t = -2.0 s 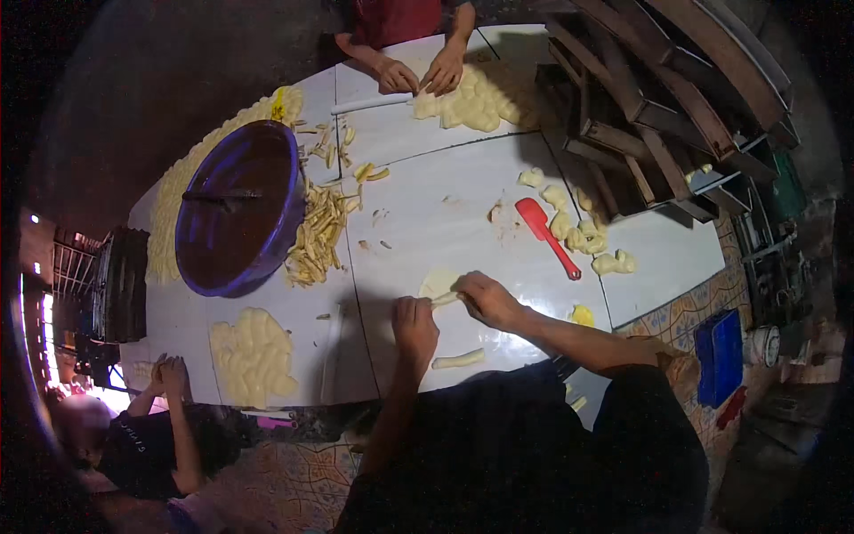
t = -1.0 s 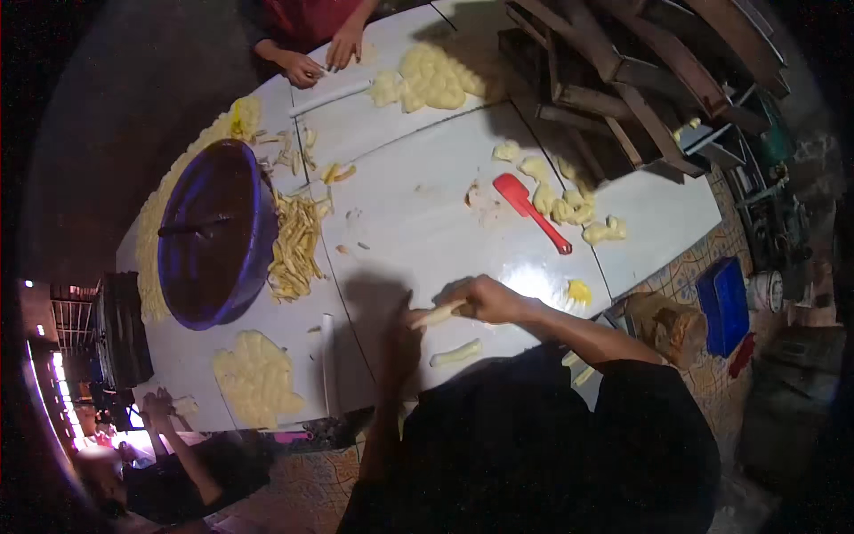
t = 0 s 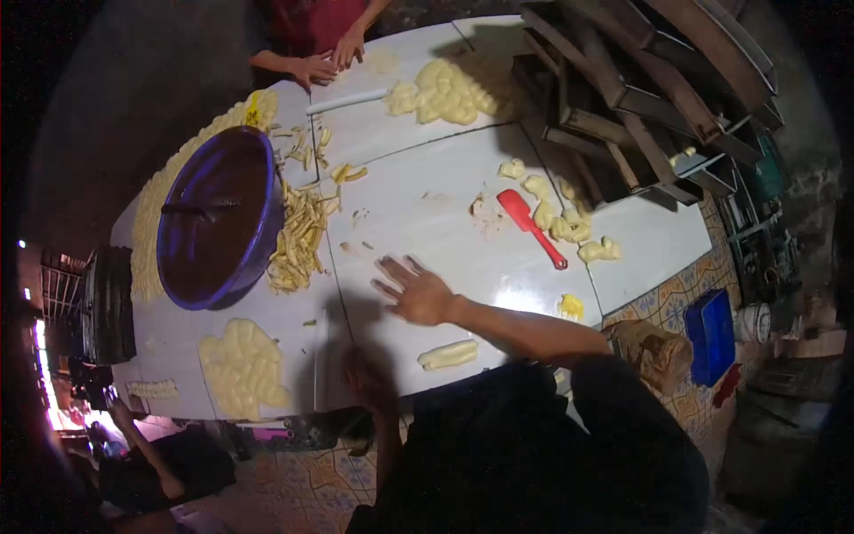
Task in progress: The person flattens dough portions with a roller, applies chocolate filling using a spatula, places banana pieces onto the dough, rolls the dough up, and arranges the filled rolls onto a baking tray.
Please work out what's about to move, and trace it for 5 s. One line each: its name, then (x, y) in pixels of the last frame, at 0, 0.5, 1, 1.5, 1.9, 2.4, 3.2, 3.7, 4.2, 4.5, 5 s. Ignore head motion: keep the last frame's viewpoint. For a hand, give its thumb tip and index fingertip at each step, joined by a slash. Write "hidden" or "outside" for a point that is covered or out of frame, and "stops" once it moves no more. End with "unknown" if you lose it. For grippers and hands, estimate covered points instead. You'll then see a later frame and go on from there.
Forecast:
pale dough portion: (608, 248) (608, 248) (615, 259) (650, 282) (444, 307) (445, 324) (426, 305) (438, 294) stops
white rolling pin: (320, 374) (320, 374) (320, 374) (320, 374) (320, 374) (320, 374) (328, 399) (461, 325) (414, 257) (412, 250) (316, 378)
red spatula: (527, 224) (527, 224) (527, 224) (527, 224) (527, 224) (527, 224) (527, 224) (527, 224) (527, 224) (530, 217) (505, 229)
left hand: (367, 358)/(358, 347) (365, 358)/(361, 350) (359, 346)/(350, 340) (383, 320)/(384, 311) (432, 302)/(426, 289) (464, 329)/(434, 285) (350, 376)/(339, 364) (411, 340)/(415, 319) (380, 222)/(349, 204) (411, 266)/(413, 231) (358, 368)/(336, 348)
right hand: (399, 306)/(387, 277) (411, 319)/(403, 292) (612, 254)/(610, 243) (638, 280)/(637, 260) (451, 299)/(439, 278) (452, 314)/(441, 289) (452, 321)/(441, 290) (472, 319)/(466, 300) (447, 222)/(448, 211) (530, 220)/(529, 203) (504, 226)/(499, 204)

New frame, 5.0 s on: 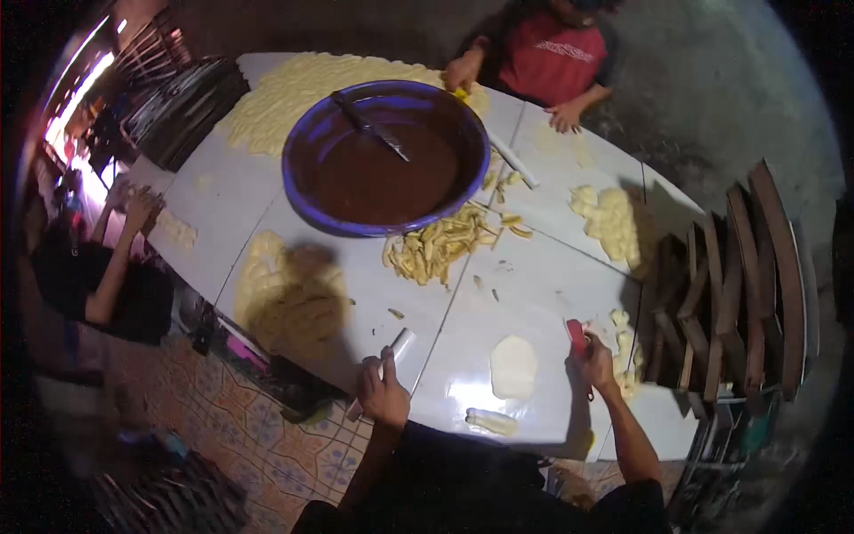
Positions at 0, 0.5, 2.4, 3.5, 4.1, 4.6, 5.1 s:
white rolling pin: (382, 371) (375, 356) (397, 363) (390, 373) (393, 376) (401, 380) (415, 393)
red spatula: (582, 351) (443, 180) (602, 358) stops
banana strip: hidden hidden hidden hidden (459, 279) (498, 272) (517, 340)
left hand: (390, 375)/(388, 346) (391, 367)/(386, 348) (395, 362)/(391, 339) (383, 359)/(378, 337) (384, 358)/(382, 337) (378, 351)/(376, 328) (413, 347)/(411, 329)
right hand: (578, 346)/(585, 328) (438, 189)/(433, 181) (456, 253)/(460, 248) (457, 287)/(457, 280) (458, 282)/(461, 279) (494, 275)/(492, 272) (522, 350)/(524, 341)

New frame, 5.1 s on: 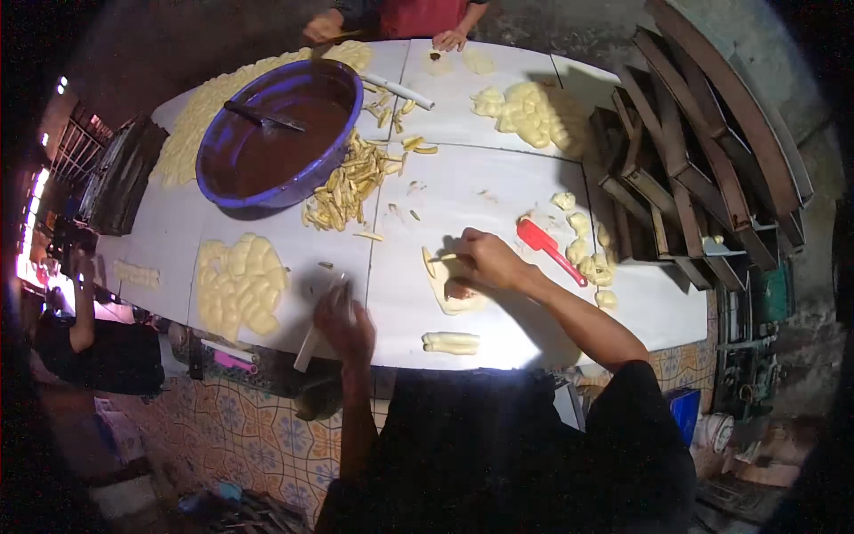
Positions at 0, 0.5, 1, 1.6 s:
white rolling pin: (318, 324) (368, 327) stops
banana strip: (448, 256) (438, 276) (450, 284) (451, 280)
banana strip: (428, 262) (408, 274) (448, 288) hidden
left hand: (356, 298)/(348, 282) (399, 271)/(396, 265) (436, 290)/(436, 289) (434, 287)/(434, 285)
right hand: (457, 264)/(458, 255) (456, 282)/(448, 274) (472, 287)/(466, 282) (473, 274)/(468, 269)

